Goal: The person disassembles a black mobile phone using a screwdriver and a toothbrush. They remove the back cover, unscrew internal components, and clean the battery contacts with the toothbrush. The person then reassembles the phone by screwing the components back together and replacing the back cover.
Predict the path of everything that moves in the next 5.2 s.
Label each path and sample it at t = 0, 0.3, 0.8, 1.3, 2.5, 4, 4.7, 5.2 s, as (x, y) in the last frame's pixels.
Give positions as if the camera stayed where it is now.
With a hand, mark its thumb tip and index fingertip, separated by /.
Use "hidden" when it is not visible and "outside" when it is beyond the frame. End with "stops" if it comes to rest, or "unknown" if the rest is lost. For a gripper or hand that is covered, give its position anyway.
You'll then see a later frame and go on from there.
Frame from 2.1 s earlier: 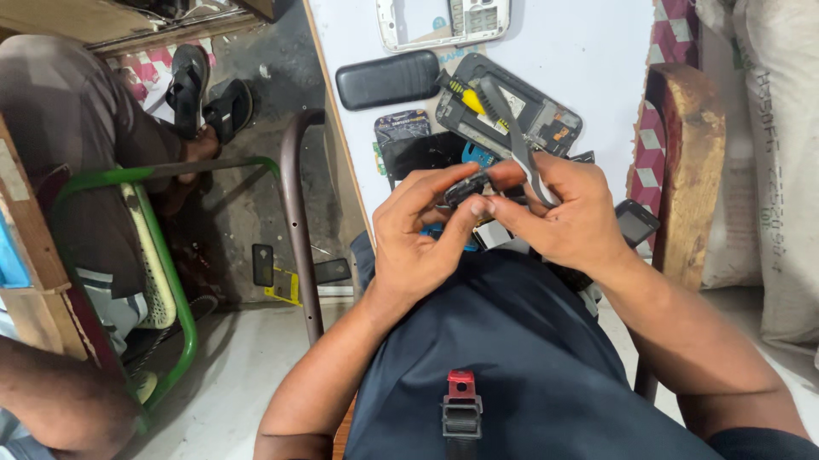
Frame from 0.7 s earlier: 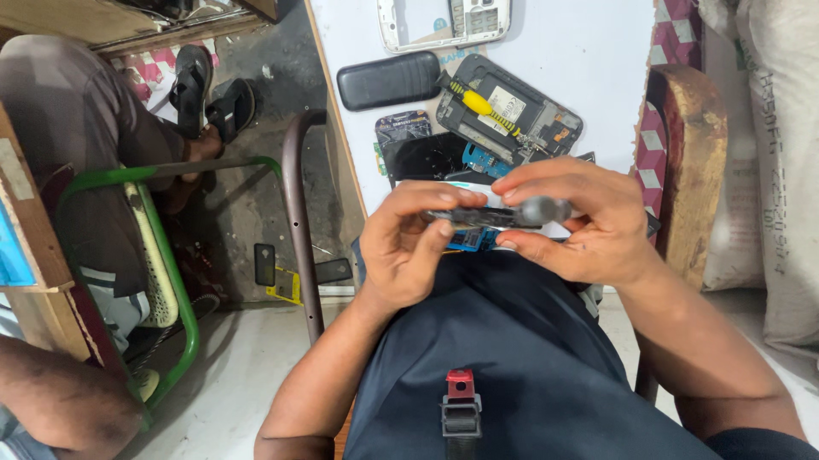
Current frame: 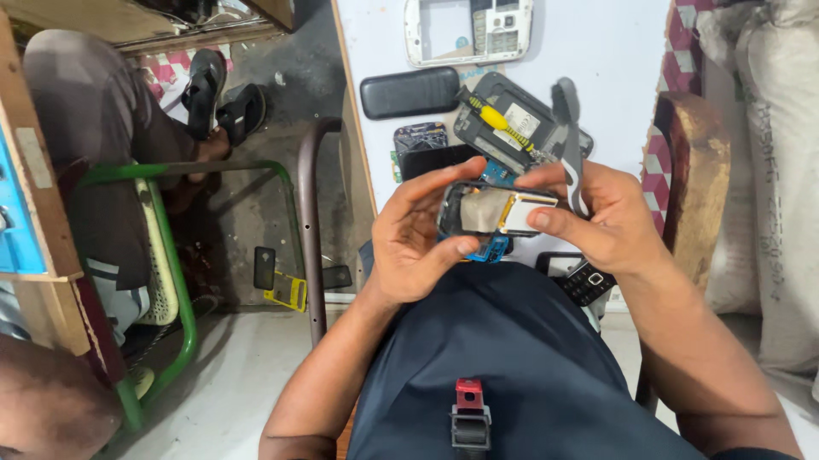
opened black mobile phone with board and screen: (496, 211) (498, 216) (503, 195) (506, 200) (495, 216) (481, 227) (492, 231) (480, 218)
grey and white toothbrush: (572, 148) (563, 148) (584, 141) (577, 123) (622, 229) (546, 180) (548, 165) (507, 194)
left hand: (474, 243)/(454, 174) (471, 249)/(460, 176) (465, 211)/(449, 163) (461, 223)/(472, 214) (454, 218)/(443, 196) (466, 227)/(450, 216) (474, 248)/(486, 181) (468, 243)/(458, 176)
right hand: (537, 216)/(529, 183) (542, 211)/(526, 186) (545, 191)/(538, 167) (546, 190)/(530, 173) (542, 218)/(555, 198) (513, 218)/(511, 188) (515, 221)/(519, 208) (490, 259)/(500, 190)

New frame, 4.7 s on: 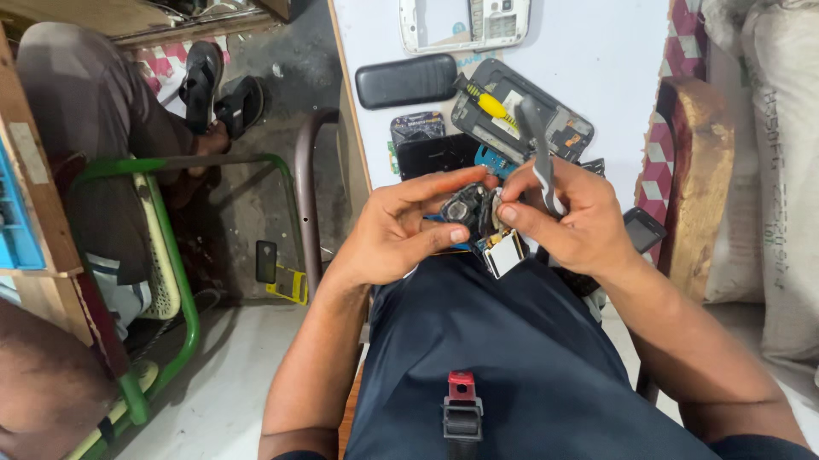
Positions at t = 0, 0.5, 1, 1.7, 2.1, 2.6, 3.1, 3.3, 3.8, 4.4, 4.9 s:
opened black mobile phone with board and screen: (484, 222) (472, 209) (475, 199) (494, 208) (498, 206) (485, 212) (489, 204) (489, 204) (490, 211) (498, 210) (496, 208)
grey and white toothbrush: (540, 156) (499, 185) (526, 220) (517, 266) (515, 271) (616, 188) (603, 179) (597, 201) (611, 218) (567, 246) (541, 250)
left hand: (466, 239)/(478, 171) (460, 235)/(449, 167) (463, 231)/(438, 162) (472, 244)/(452, 173) (479, 246)/(457, 179) (486, 249)/(454, 166) (488, 239)/(457, 159) (486, 242)/(454, 166) (486, 251)/(460, 170) (493, 251)/(458, 160) (495, 247)/(458, 162)
right hand: (507, 212)/(511, 199) (482, 250)/(492, 181) (506, 215)/(508, 172) (509, 229)/(511, 198) (511, 222)/(516, 198) (560, 221)/(546, 194) (552, 215)/(538, 189) (545, 221)/(536, 188) (549, 233)/(539, 194) (530, 238)/(526, 199) (518, 231)/(517, 195)

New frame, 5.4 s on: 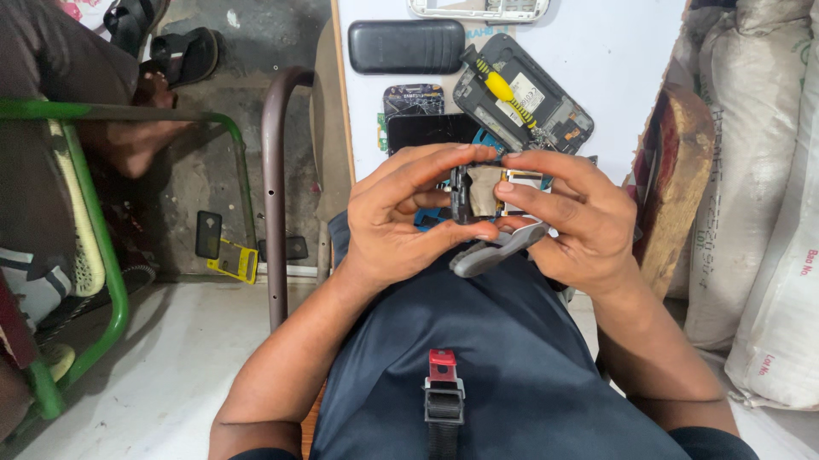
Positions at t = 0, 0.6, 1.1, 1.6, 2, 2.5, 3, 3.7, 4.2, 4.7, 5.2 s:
opened black mobile phone with board and screen: (496, 194) (487, 195) (480, 183) (463, 183) (466, 190) (480, 190) (489, 197) (498, 237) (467, 273) (467, 215) (502, 218)
grey and white toothbrush: (502, 249) (539, 164) (534, 139) (577, 127) (557, 157) (570, 152) (568, 148) (574, 329) (521, 301) (597, 147) (591, 192)
left hand: (489, 230)/(471, 147) (458, 214)/(458, 140) (470, 192)/(450, 119) (460, 205)/(414, 133) (480, 225)/(443, 148) (463, 198)/(455, 155) (466, 209)/(472, 175) (451, 248)/(450, 249) (436, 286)/(424, 259) (485, 199)/(482, 136) (504, 247)/(515, 148)
right hand: (500, 216)/(505, 185) (505, 203)/(525, 164) (497, 208)/(514, 167) (523, 198)/(529, 157) (514, 227)/(531, 158) (524, 217)/(545, 149) (534, 196)/(533, 173) (541, 227)/(545, 241) (499, 285)/(503, 253) (555, 206)/(553, 186) (538, 208)/(543, 196)

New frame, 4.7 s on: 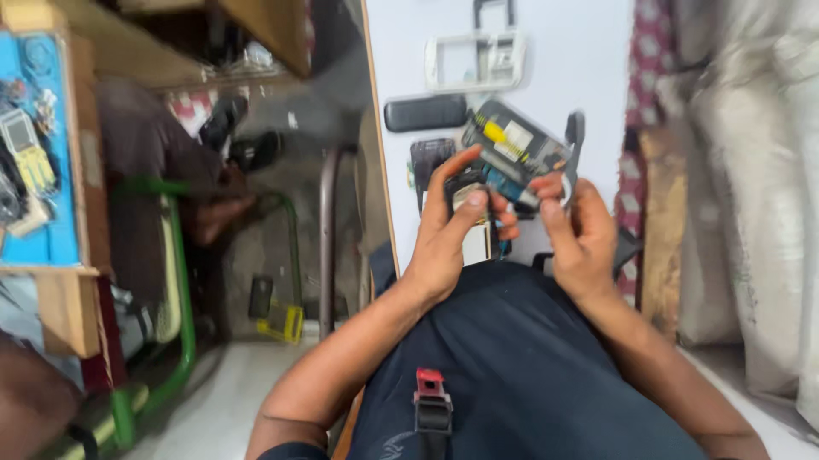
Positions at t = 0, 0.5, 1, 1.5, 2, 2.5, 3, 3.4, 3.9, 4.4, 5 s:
opened black mobile phone with board and screen: (471, 217) (499, 215) (501, 219) (510, 220) (510, 217) (506, 217) (499, 213) (504, 223) (496, 218) (484, 221) (486, 217)
grey and white toothbrush: (572, 156) (566, 186) (575, 265) (581, 251) (592, 229) (559, 202) (575, 193) (560, 234) (548, 219) (536, 122) (535, 122)
yellow and black screwdriver: (496, 133) (496, 133) (496, 133) (496, 133) (496, 133) (496, 133) (496, 133) (496, 133) (496, 133) (496, 133) (592, 177)
left hand: (483, 199)/(477, 156) (502, 236)/(501, 157) (496, 236)/(504, 175) (500, 234)/(504, 171) (508, 244)/(502, 163) (518, 232)/(502, 162) (506, 229)/(503, 169) (513, 238)/(501, 171) (510, 232)/(497, 165) (486, 225)/(490, 164) (484, 226)/(503, 171)
right hand: (545, 207)/(543, 193) (528, 205)/(530, 195) (524, 219)/(529, 210) (531, 216)/(538, 202) (536, 211)/(540, 199) (540, 209)/(535, 204) (543, 219)/(544, 194) (532, 222)/(530, 215) (530, 215)/(533, 203) (538, 135)/(533, 107) (593, 194)/(616, 166)

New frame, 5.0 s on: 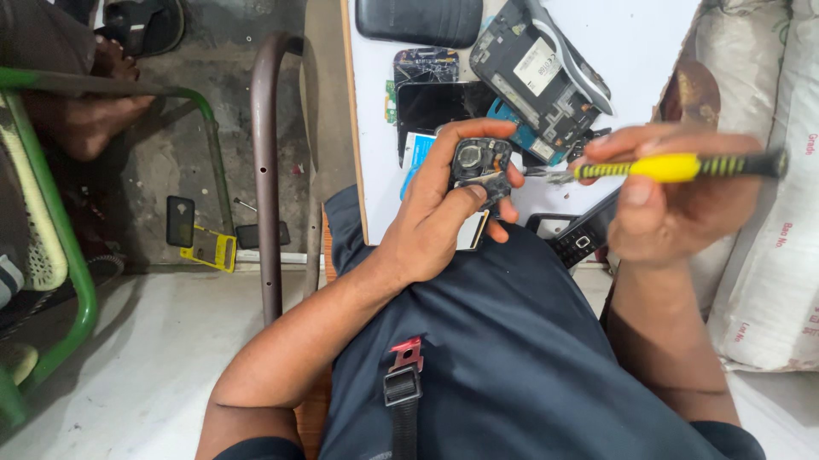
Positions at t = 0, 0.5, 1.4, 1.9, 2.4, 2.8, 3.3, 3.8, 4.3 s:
opened black mobile phone with board and screen: (477, 184) (479, 187) (466, 193) (450, 155) (457, 159) (458, 159) (460, 162) stops
yellow and black screwdriver: (663, 167) (617, 203) (605, 211) (515, 208) (531, 184) (536, 191) (538, 192) (541, 202) (538, 203)
left hand: (474, 195)/(507, 124) (497, 175)/(510, 139) (473, 174)/(494, 139) (440, 171)/(428, 86) (446, 191)/(438, 113) (451, 187)/(438, 110) (457, 155)/(448, 124) (450, 166)/(447, 133) (449, 161)/(447, 119)
right hand: (634, 179)/(665, 141) (579, 199)/(634, 169) (566, 203)/(605, 177) (458, 219)/(492, 158) (466, 208)/(503, 163) (474, 204)/(506, 159) (480, 203)/(512, 158) (470, 215)/(508, 168) (468, 218)/(505, 169)

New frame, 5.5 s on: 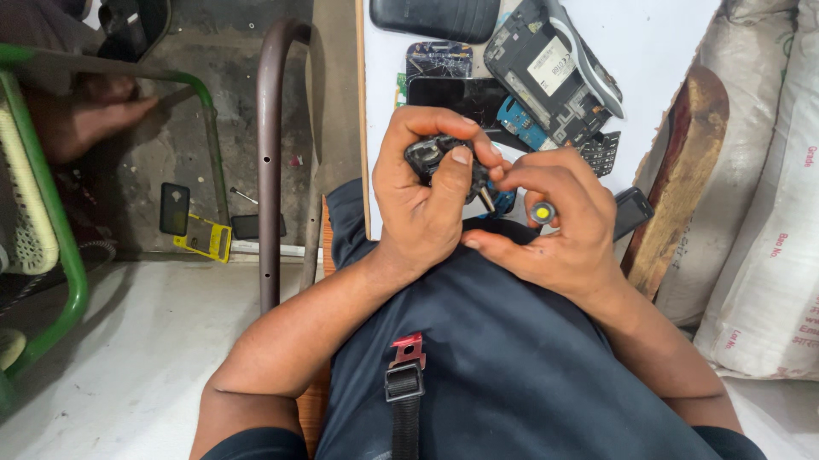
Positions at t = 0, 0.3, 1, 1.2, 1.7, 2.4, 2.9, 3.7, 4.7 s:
opened black mobile phone with board and screen: (456, 166) (453, 163) (469, 173) (469, 173) (466, 169) (467, 170) (466, 170) (468, 170) (474, 178)
yellow and black screwdriver: (544, 213) (596, 196) (571, 213) (571, 210) (556, 209) (559, 215) (551, 215) (546, 212) (527, 164)
left hand: (462, 149)/(463, 138) (461, 139)/(462, 114) (478, 148)/(487, 114) (472, 151)/(486, 113) (471, 149)/(482, 112) (479, 150)/(490, 122) (476, 148)/(487, 120) (472, 148)/(488, 121) (458, 142)/(494, 112)
right hand: (466, 233)/(503, 177) (662, 190)/(597, 159) (604, 243)/(566, 206) (599, 236)/(564, 204) (568, 234)/(551, 210) (573, 244)/(554, 218) (558, 240)/(544, 216) (553, 231)/(542, 211) (504, 174)/(512, 176)

